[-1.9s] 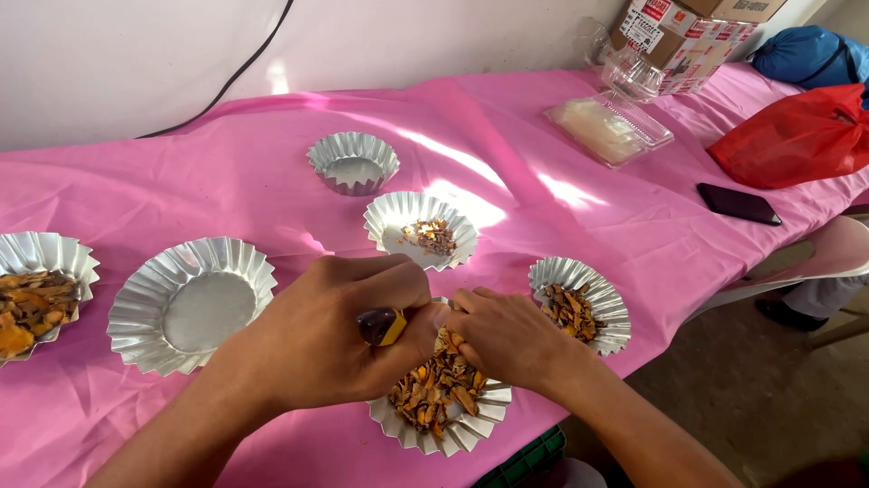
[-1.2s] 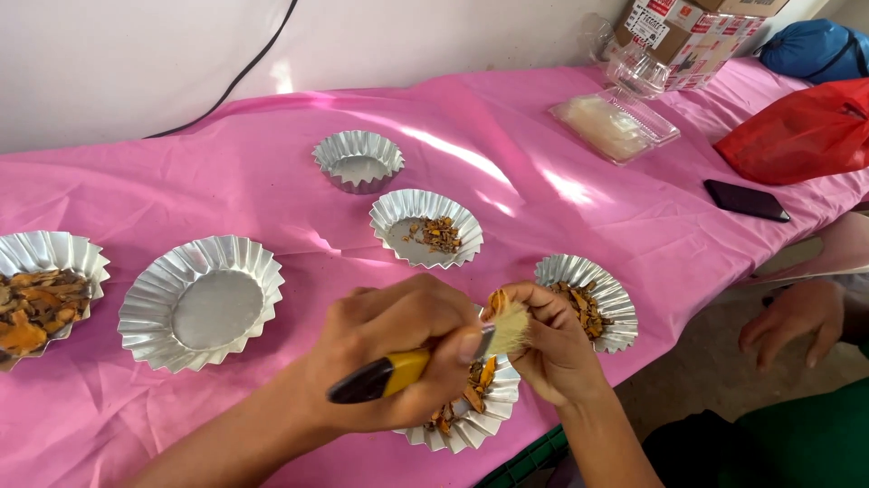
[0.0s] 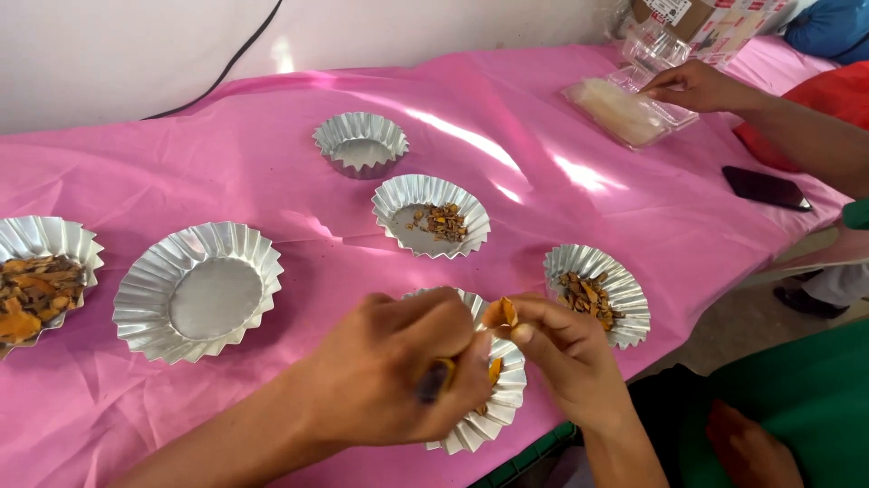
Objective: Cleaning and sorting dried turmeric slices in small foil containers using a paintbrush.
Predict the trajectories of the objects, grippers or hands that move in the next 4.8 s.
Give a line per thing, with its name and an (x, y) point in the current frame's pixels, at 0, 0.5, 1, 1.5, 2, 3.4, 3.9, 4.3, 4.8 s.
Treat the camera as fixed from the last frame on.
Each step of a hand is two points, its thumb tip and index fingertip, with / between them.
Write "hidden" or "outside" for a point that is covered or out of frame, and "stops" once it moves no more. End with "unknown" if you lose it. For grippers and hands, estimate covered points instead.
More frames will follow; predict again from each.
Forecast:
yellow and black paintbrush: (441, 371) (441, 360) (401, 374) (412, 361) (418, 349) (436, 357) (424, 369) (352, 341) (366, 313)
curled orange turmeric slice: (501, 313) (510, 327) (585, 303) (580, 309) hidden hidden hidden hidden hidden
rough tan turmeric slice: hidden hidden hidden hidden hidden (523, 293) (533, 297) (526, 333) (537, 342)
left hand: (483, 337)/(437, 360) (483, 325)/(456, 340) (445, 300)/(409, 347) (448, 298)/(403, 337) (445, 300)/(401, 330) (472, 316)/(436, 339) (472, 329)/(442, 344) (423, 303)/(394, 333) (406, 276)/(400, 300)
right hand: (518, 330)/(497, 310) (502, 329)/(494, 331) (594, 304)/(591, 313) (455, 338)/(470, 345) (449, 327)/(465, 342) (528, 315)/(529, 289) (534, 319)/(533, 305) (534, 335)/(530, 313) (543, 343)/(542, 331)

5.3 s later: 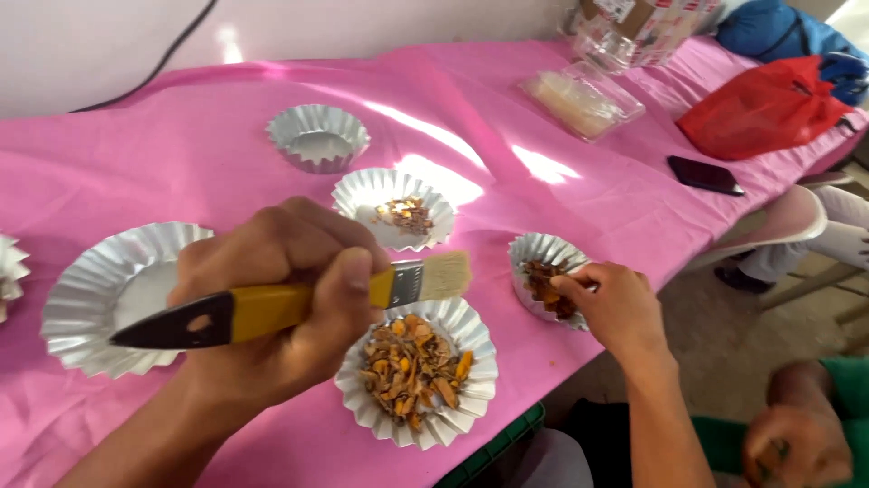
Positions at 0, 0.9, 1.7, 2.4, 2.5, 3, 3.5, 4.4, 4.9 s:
yellow and black paintbrush: (292, 305) (303, 310) (328, 324) (400, 368) (358, 385) (402, 362) (358, 313) (442, 391) (345, 363)
bright orange turmeric slice: hidden hidden (420, 369) (477, 298) (485, 297) (488, 297) (520, 314) (531, 284) (526, 272)
left hand: (364, 255)/(340, 284) (359, 255)/(340, 282) (381, 279)/(345, 312) (431, 332)/(384, 356) (422, 329)/(378, 352) (435, 323)/(390, 349) (396, 281)/(375, 304) (475, 357)/(441, 366) (404, 294)/(364, 326)
right hand: (560, 275)/(568, 290) (434, 373)/(412, 375) (425, 376)/(427, 372) (479, 314)/(473, 310) (484, 315)/(480, 311) (490, 315)/(485, 308) (509, 334)/(501, 318) (526, 304)/(528, 292) (536, 269)/(542, 273)

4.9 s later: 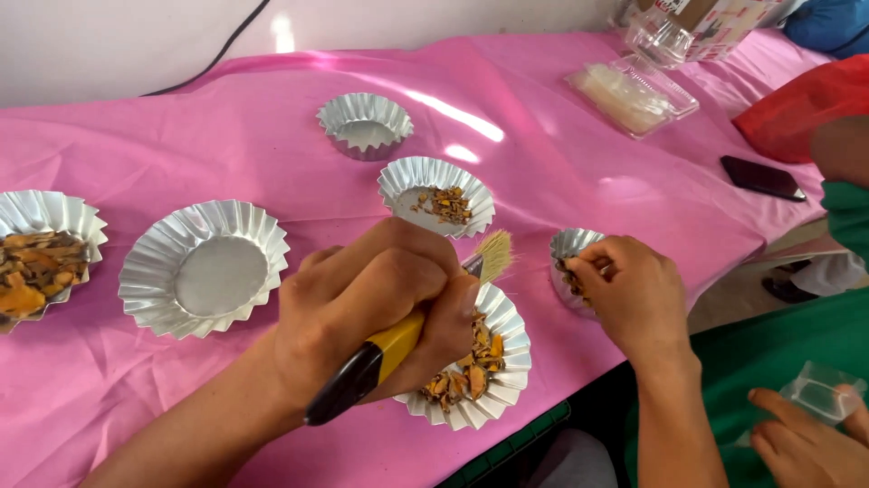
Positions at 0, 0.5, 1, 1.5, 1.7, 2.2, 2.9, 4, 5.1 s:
yellow and black paintbrush: (403, 333) (409, 347) (411, 346) (439, 347) (410, 340) (437, 306) (411, 248) (391, 279) (398, 290)
small orange turmeric slice: hidden hidden hidden (496, 308) (490, 305) (488, 301) (493, 305) (527, 278) hidden
left hand: (461, 273)/(423, 300) (464, 288)/(429, 308) (459, 285)/(433, 309) (483, 305)/(442, 325) (471, 292)/(430, 318) (469, 277)/(434, 303) (431, 213)/(426, 234) (428, 243)/(397, 276) (444, 248)/(408, 284)
right hand: (577, 263)/(582, 268) (430, 310)/(427, 318) (444, 319)/(420, 324) (485, 318)/(481, 310) (485, 313)/(494, 308) (486, 319)/(494, 322) (497, 318)/(504, 313) (530, 292)/(535, 298) (483, 382)/(463, 370)

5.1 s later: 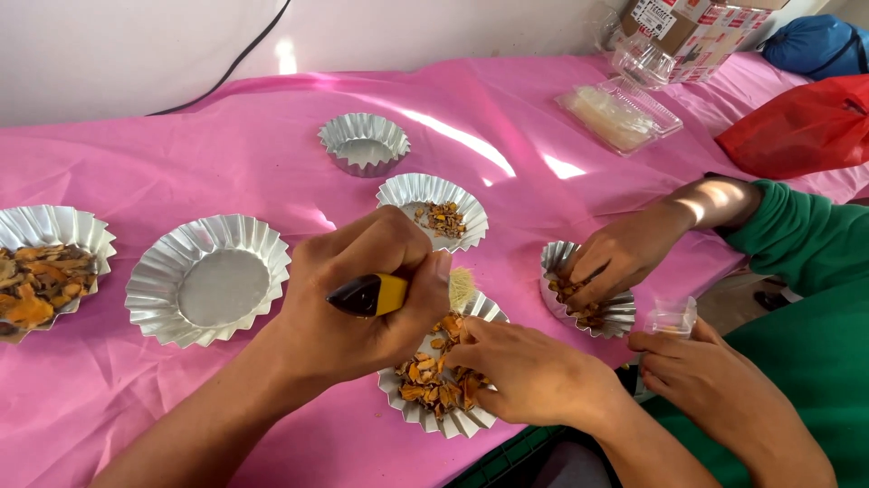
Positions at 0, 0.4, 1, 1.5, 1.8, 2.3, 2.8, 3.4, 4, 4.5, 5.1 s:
yellow and black paintbrush: (394, 293) (396, 295) (447, 352) (453, 347) (457, 365) (442, 370) (454, 356) (454, 343) (444, 341) (442, 347) (437, 344)
left hand: (436, 255)/(403, 287) (433, 255)/(404, 286) (470, 327)/(444, 329) (471, 322)/(449, 330) (479, 335)/(452, 343) (477, 332)/(443, 350) (471, 339)/(450, 336) (455, 312)/(450, 331) (456, 299)/(430, 323) (470, 311)/(439, 326) (470, 312)/(433, 329)
right hand: (476, 389)/(457, 377) (479, 376)/(461, 364) (475, 362)/(481, 364) (476, 334)/(467, 347) (467, 333)/(470, 340) (465, 338)/(453, 344) (482, 327)/(458, 333) (594, 275)/(590, 276) (495, 301)/(489, 314) (430, 334)/(432, 323) (421, 338)/(428, 335)

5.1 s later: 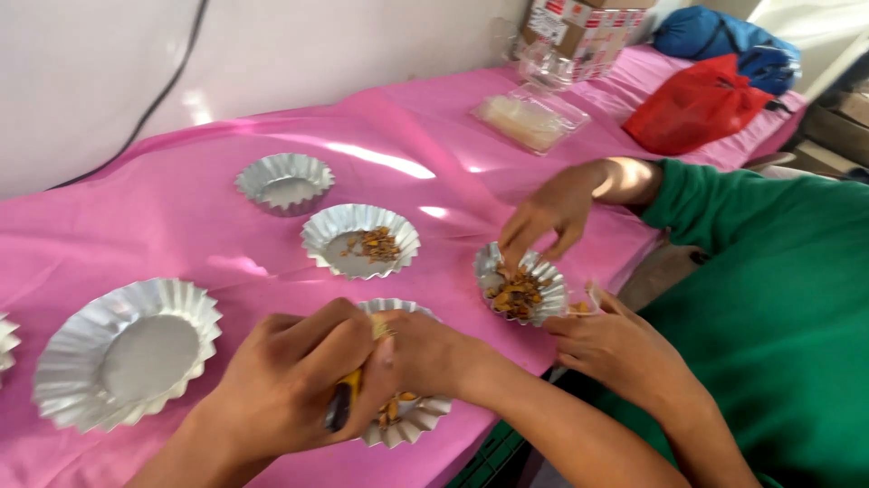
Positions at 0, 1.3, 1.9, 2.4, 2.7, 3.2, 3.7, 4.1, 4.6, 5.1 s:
yellow and black paintbrush: (352, 378) (402, 383) (407, 385) (377, 390) (378, 388) (361, 393) (374, 400) (380, 402) (406, 411) (393, 432)
left hand: (379, 340)/(347, 363) (395, 362)/(393, 371) (398, 367)/(393, 372) (382, 342)/(359, 380) (383, 342)/(361, 378) (372, 344)/(346, 373) (349, 374)/(374, 388) (362, 381)/(382, 391) (402, 393)/(400, 391) (412, 394)/(394, 408)
right hand: (366, 368)/(373, 363) (425, 344)/(436, 353) (422, 353)/(435, 350) (508, 275)/(520, 266) (535, 284)/(534, 286) (394, 374)/(401, 375) (402, 372)/(410, 366) (410, 369)/(419, 360) (426, 357)/(434, 357) (417, 360)/(429, 370)

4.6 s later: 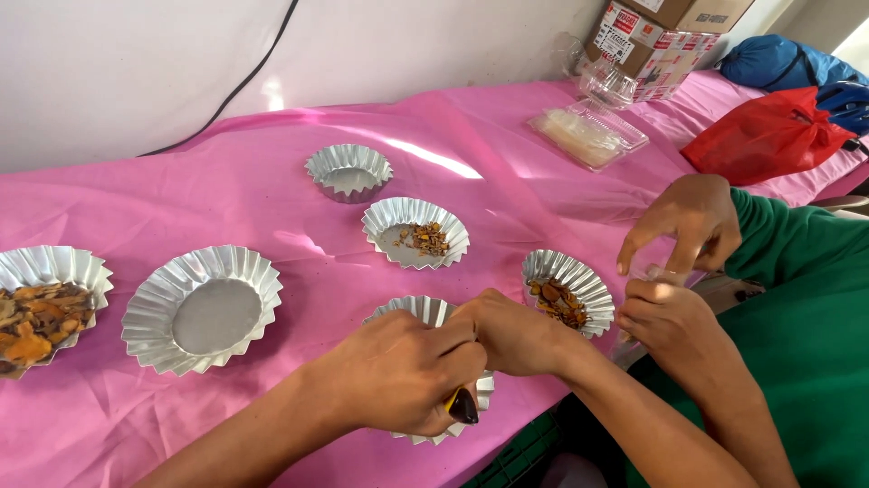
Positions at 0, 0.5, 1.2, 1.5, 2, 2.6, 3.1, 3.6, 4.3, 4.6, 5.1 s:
yellow and black paintbrush: (456, 397) (446, 414) (461, 401) (462, 406) (445, 399) (437, 391) (431, 407) (326, 393) (319, 425) (323, 419) (334, 406)
left hand: (453, 380)/(453, 377) (466, 381)/(450, 390) (467, 378)/(461, 379) (465, 380)/(465, 386) (430, 372)/(455, 393) (415, 362)/(445, 381) (445, 371)/(446, 391) (360, 367)/(350, 374) (320, 401)/(328, 410) (324, 394)/(325, 402) (339, 382)/(337, 401)
right hand: (473, 352)/(483, 352) (464, 353)/(477, 364) (480, 350)/(488, 356) (479, 344)/(488, 357) (580, 283)/(579, 272) (518, 296)/(515, 316) (437, 380)/(445, 361) (449, 316)/(469, 304) (486, 328)/(479, 330) (483, 332)/(487, 331) (470, 385)/(451, 371)

